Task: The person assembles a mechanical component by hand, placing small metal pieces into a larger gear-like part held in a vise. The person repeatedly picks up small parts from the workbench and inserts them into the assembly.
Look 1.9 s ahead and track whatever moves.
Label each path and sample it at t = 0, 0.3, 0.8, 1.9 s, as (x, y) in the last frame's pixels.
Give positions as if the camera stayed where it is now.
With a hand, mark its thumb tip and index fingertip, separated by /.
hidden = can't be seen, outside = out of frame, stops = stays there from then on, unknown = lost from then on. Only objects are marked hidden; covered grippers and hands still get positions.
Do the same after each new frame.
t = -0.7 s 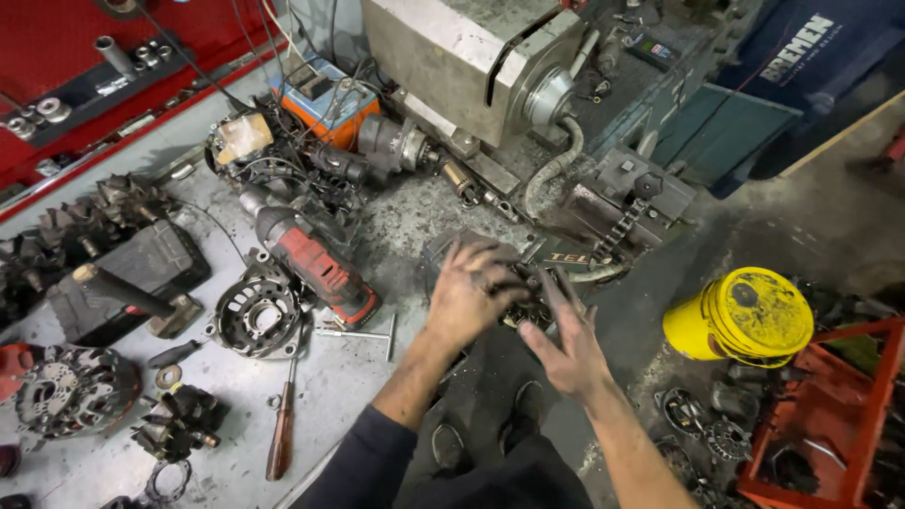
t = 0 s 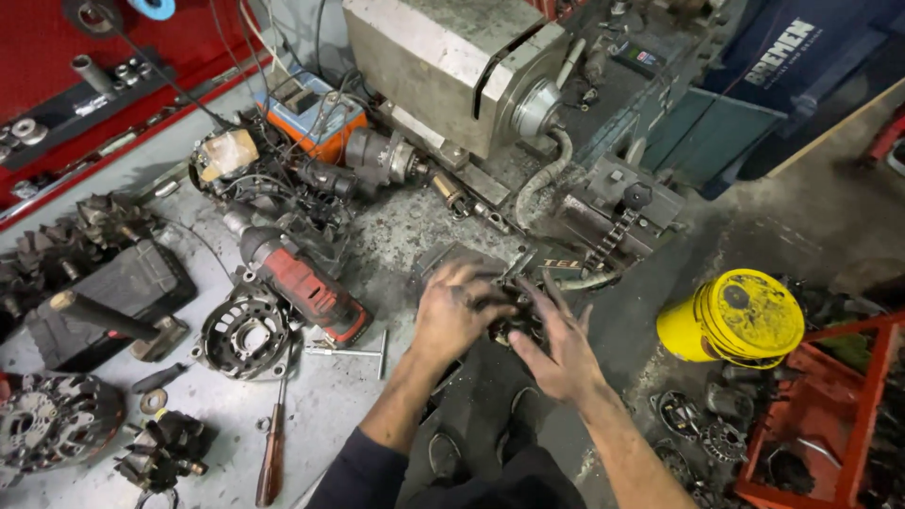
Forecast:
left hand: (509, 314)/(503, 298) (508, 297)/(504, 282) (444, 332)/(436, 318) (429, 376)/(422, 368)
right hand: (512, 338)/(527, 280) (509, 349)/(536, 285) (516, 317)/(524, 289) (565, 340)/(532, 322)

